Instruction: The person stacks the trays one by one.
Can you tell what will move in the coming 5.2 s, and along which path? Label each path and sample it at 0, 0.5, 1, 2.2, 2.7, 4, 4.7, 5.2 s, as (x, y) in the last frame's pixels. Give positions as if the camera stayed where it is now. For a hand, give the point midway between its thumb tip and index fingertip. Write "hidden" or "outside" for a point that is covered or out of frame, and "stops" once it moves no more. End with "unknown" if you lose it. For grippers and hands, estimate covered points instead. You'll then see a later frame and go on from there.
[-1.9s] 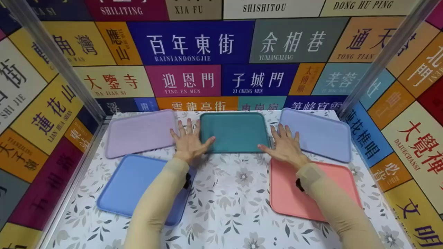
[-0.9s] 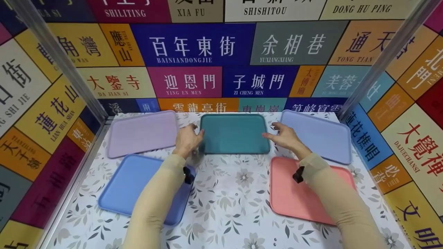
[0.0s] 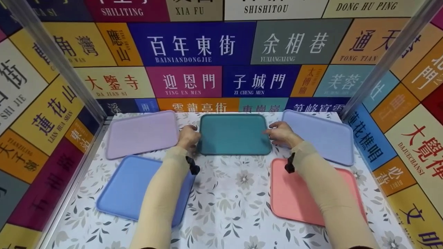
teal green tray: (234, 134) (234, 135) (233, 134) (237, 129) (235, 127) (241, 126) (244, 127) (242, 137)
left hand: (202, 130) (203, 132) (204, 131) (206, 127) (204, 128) (213, 131) (215, 132) (205, 129)
right hand: (270, 126) (270, 131) (270, 131) (276, 124) (275, 125) (262, 133) (268, 133) (270, 137)

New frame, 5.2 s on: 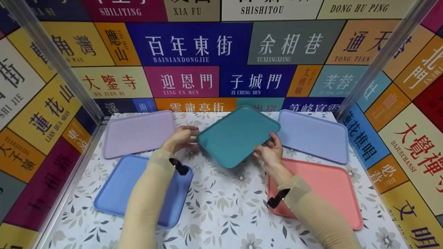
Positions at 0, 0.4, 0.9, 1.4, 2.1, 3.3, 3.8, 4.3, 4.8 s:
teal green tray: (239, 136) (231, 141) (229, 138) (231, 135) (230, 139) stops
left hand: (203, 128) (208, 129) (210, 128) (211, 130) (211, 136) (210, 140) (207, 138) (192, 138) (172, 141)
right hand: (267, 136) (263, 136) (262, 129) (259, 127) (257, 133) (257, 135) (249, 134) (234, 143) (217, 157)

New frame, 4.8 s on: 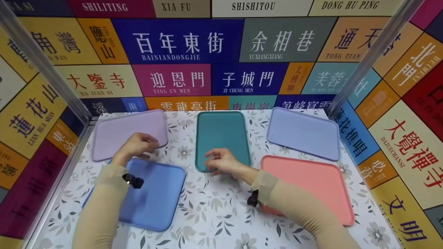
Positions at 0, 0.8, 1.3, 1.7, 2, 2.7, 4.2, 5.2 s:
bright blue tray: (138, 194) (138, 194) (138, 194) (145, 186) (146, 185) (148, 180) (185, 137) (193, 130)
left hand: (164, 141) (125, 153) (108, 164) (107, 167) (107, 168) (110, 162) (142, 137) (158, 141)
right hand: (209, 157) (193, 174) (189, 179) (185, 178) (185, 177) (192, 166) (225, 132) (214, 134)

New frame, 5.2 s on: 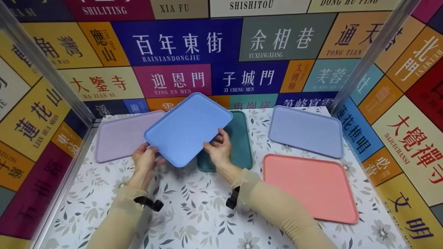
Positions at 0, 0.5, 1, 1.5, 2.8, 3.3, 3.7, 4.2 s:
bright blue tray: (188, 129) (192, 131) (196, 135) (198, 139) (221, 135) (224, 137) stops
left hand: (160, 142) (165, 143) (164, 139) (176, 133) (200, 130) (203, 132) stops
right hand: (215, 133) (221, 135) (226, 135) (231, 135) (249, 126) (252, 130) stops

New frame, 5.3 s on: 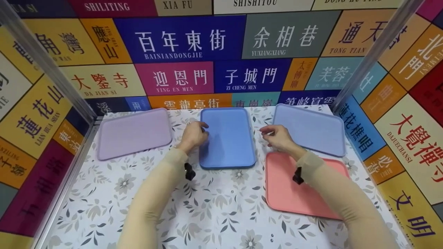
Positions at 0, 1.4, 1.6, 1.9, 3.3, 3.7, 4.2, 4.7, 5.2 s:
coral pink tray: (305, 190) (305, 190) (305, 190) (305, 190) (306, 180) (308, 174) (296, 167) (285, 160) (277, 154)
left hand: (212, 127) (264, 157) (270, 163) (273, 167) (274, 169) (274, 168) (270, 158) (259, 148) (249, 143)
right hand: (266, 131) (306, 148) (314, 149) (324, 154) (348, 172) (349, 167) (346, 157) (336, 149) (328, 142)

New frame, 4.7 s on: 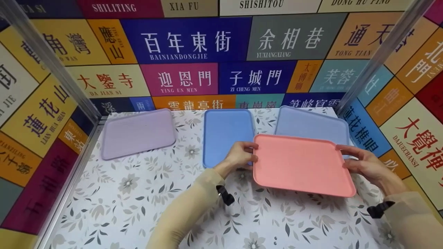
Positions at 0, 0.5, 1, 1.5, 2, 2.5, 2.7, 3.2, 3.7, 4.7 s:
coral pink tray: (302, 165) (291, 157) (279, 141) (270, 127) (264, 125) (264, 126) (263, 125) (256, 132) (247, 140) (239, 133)
left hand: (263, 150) (253, 145) (241, 136) (238, 131) (236, 131) (236, 133) (236, 133) (228, 128) (227, 130) (217, 130)
right hand: (341, 152) (332, 145) (324, 137) (314, 128) (293, 131) (290, 133) (290, 132) (288, 130) (281, 131) (268, 124)

